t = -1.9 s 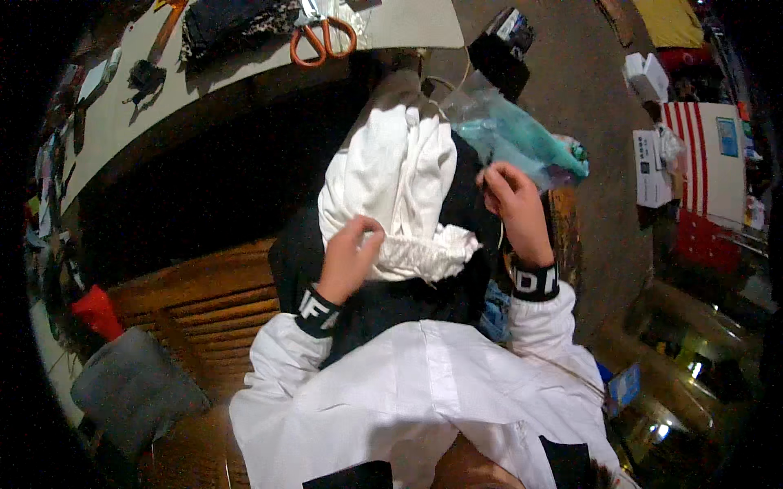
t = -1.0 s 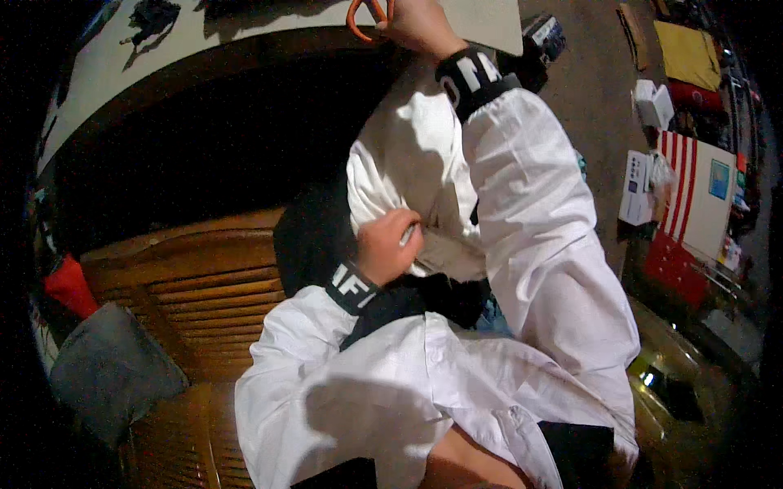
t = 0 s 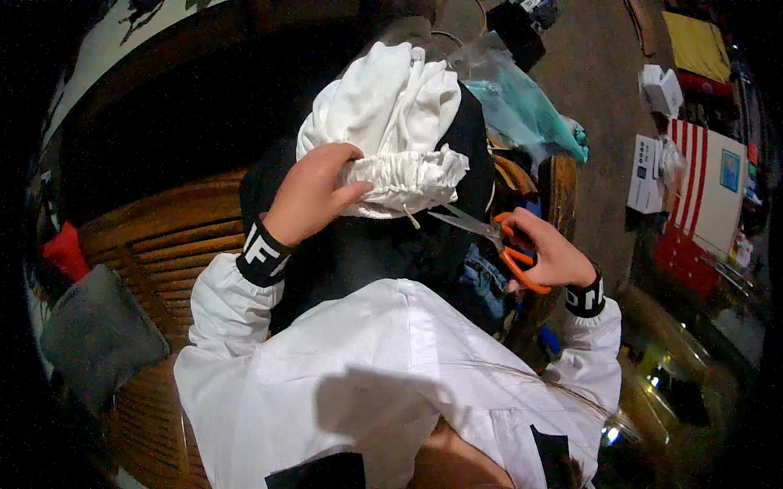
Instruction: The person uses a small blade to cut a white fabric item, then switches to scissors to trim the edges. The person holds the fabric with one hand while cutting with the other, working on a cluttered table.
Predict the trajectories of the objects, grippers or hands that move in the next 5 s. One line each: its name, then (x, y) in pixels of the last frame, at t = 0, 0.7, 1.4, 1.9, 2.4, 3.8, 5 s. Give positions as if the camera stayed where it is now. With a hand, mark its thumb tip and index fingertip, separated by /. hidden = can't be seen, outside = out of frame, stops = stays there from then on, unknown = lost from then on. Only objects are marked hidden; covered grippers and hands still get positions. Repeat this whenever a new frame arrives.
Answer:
white garment with elastic waistband: (385, 134) (382, 133) (386, 131) (542, 89) (448, 134) (420, 137) (407, 136)
orange-handled scissors: (500, 237) (486, 228) (507, 240) (575, 281) (533, 269) (489, 266) (477, 245)
left hand: (362, 187)/(357, 160) (374, 200)/(377, 184) (351, 172)/(306, 118) (488, 101)/(479, 52) (366, 135)/(394, 89) (447, 184)/(454, 182) (442, 210)/(440, 200)
right hand: (505, 293)/(501, 228) (493, 274)/(482, 212) (548, 283)/(489, 260) (591, 346)/(534, 313) (558, 286)/(489, 297) (504, 271)/(436, 286) (488, 245)/(439, 270)

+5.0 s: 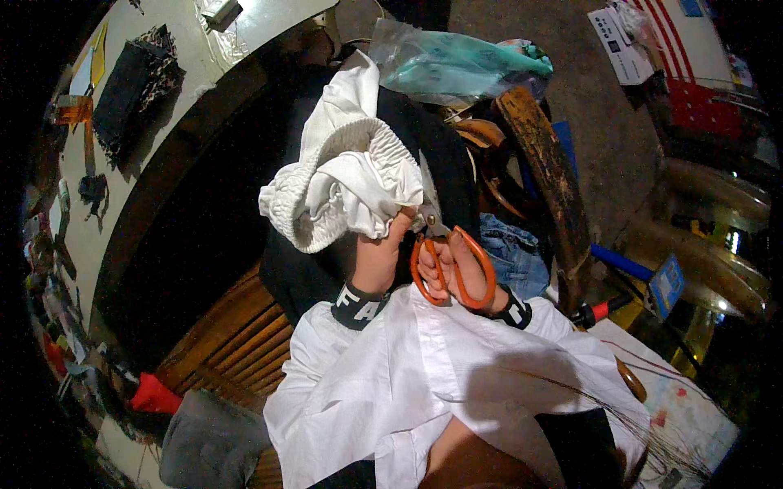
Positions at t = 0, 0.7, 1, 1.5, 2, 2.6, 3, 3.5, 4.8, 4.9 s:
orange-handled scissors: (439, 237) (442, 254) (440, 240) (444, 234) (448, 244) (447, 260) (443, 247) (439, 237) (441, 249) (441, 249)
left hand: (407, 213)/(404, 203) (404, 217)/(399, 205) (414, 227)/(411, 217) (404, 226)/(407, 214) (398, 224)/(396, 213) (395, 218)/(390, 201) (406, 223)/(406, 214) (405, 237)/(404, 226) (403, 211)/(396, 187) (399, 208)/(396, 187)
right hand: (458, 226)/(430, 268) (462, 241)/(430, 284) (461, 227)/(427, 269) (466, 217)/(428, 259) (462, 229)/(444, 276) (469, 255)/(436, 288) (466, 234)/(434, 275) (456, 226)/(425, 256) (435, 255)/(439, 276) (434, 257)/(438, 275)

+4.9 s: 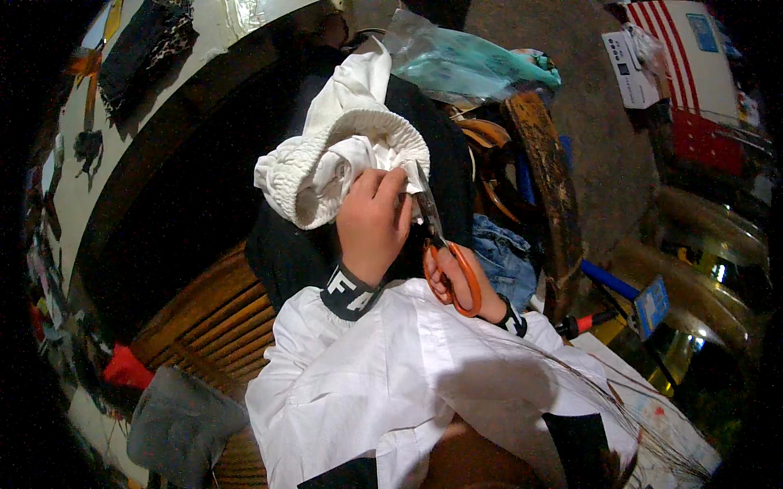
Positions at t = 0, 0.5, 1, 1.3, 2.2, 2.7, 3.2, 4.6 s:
orange-handled scissors: (440, 244) (447, 244) (451, 254) (446, 250) (454, 229) (447, 240) (454, 240) (460, 174)
left hand: (404, 198)/(404, 175) (417, 216)/(424, 204) (413, 200)/(413, 179) (414, 200)/(412, 181) (427, 217)/(435, 205) (412, 204)/(415, 186) (424, 219)/(436, 199) (401, 189)/(395, 184)
right hand: (433, 251)/(434, 271) (449, 240)/(426, 264) (452, 258)/(434, 272) (445, 259)/(431, 270) (463, 223)/(435, 251) (443, 237)/(442, 266) (454, 236)/(435, 264) (418, 192)/(431, 176)

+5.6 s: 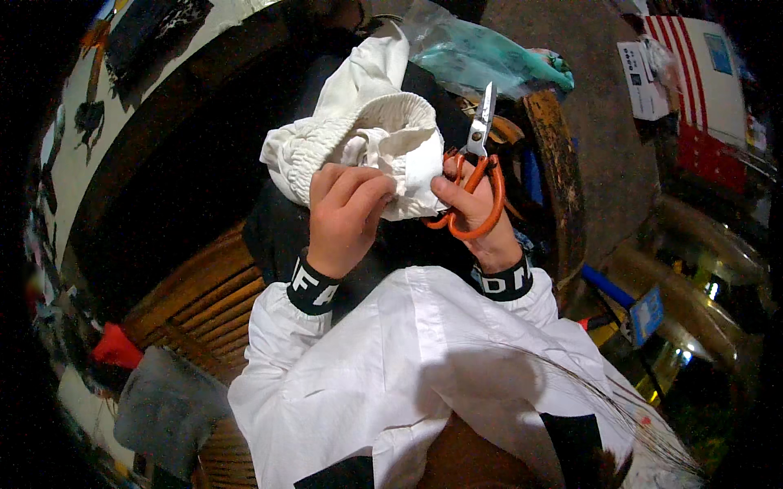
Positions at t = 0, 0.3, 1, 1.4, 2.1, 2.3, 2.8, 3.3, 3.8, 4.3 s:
white garment with elastic waistband: (360, 134) (359, 133) (350, 128) (359, 128) (349, 132) (343, 135) (352, 143) (357, 136) (359, 125) (364, 129)
orange-handled scissors: (473, 161) (475, 160) (452, 166) (484, 160) (419, 164) (406, 158) (438, 129) (466, 155) (468, 162) (492, 232)
left hand: (381, 196)/(387, 182) (363, 195)/(374, 179) (415, 206)/(395, 180) (316, 163)/(320, 145) (356, 192)/(349, 165) (366, 217)/(355, 172) (367, 237)/(362, 206) (417, 231)/(422, 212) (413, 171)/(415, 159) (420, 161)/(420, 154)
right hand: (436, 178)/(441, 169) (437, 180)/(439, 169) (406, 196)/(421, 181) (438, 180)/(454, 173) (381, 184)/(399, 160) (398, 158)/(400, 141) (415, 157)/(424, 131) (432, 164)/(449, 151) (430, 176)/(448, 157) (487, 235)/(467, 230)

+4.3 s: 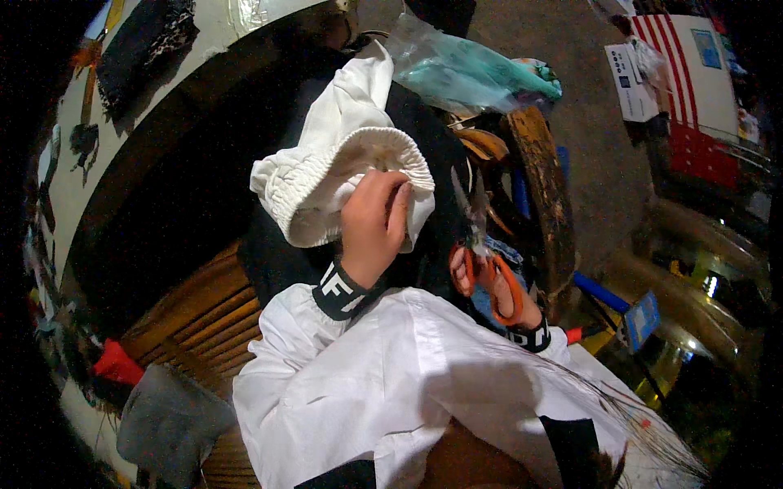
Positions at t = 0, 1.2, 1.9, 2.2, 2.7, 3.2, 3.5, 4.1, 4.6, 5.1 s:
white garment with elastic waistband: (347, 156) (344, 164) (343, 163) (343, 162) (345, 160) (346, 165) (344, 161) (339, 179) (342, 167) (355, 149)
orange-handled scissors: (481, 256) (454, 251) (455, 243) (456, 246) (456, 267) (464, 248) (464, 250) (466, 270) (447, 276) (450, 256)
left hand: (405, 188)/(405, 181) (423, 226)/(427, 213) (418, 220)/(423, 202) (411, 219)/(421, 196) (423, 215)/(424, 196) (437, 240)/(440, 227) (429, 249)/(433, 236) (253, 226)/(250, 197) (335, 83)/(332, 55) (421, 238)/(426, 261)
right hand: (475, 259)/(456, 254) (452, 278)/(434, 263) (457, 256)/(434, 259) (459, 249)/(445, 274) (461, 268)/(446, 293) (470, 251)/(446, 268) (464, 257)/(454, 275) (456, 291)/(451, 289) (432, 294)/(432, 285) (456, 255)/(442, 282)

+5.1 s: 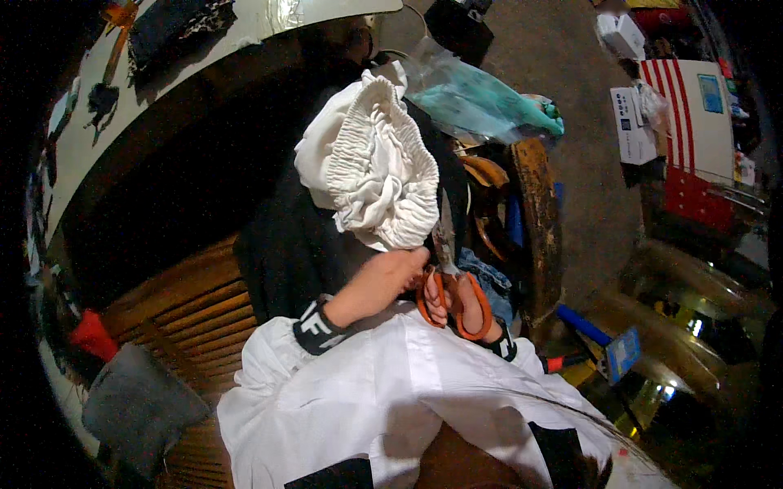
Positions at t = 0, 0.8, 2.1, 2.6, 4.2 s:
white garment with elastic waistband: (369, 159) (379, 158) (378, 159) (379, 160) (375, 142)
orange-handled scissors: (448, 273) (451, 273) (445, 265) (446, 249) (445, 274)
left hand: (423, 252)/(423, 276) (427, 217)/(441, 216) (417, 230)/(421, 230) (421, 248)/(414, 246) (422, 229)/(423, 217)
right hand: (455, 272)/(437, 297) (459, 273)/(424, 283) (475, 254)/(427, 288) (478, 242)/(423, 261) (454, 275)/(420, 286)

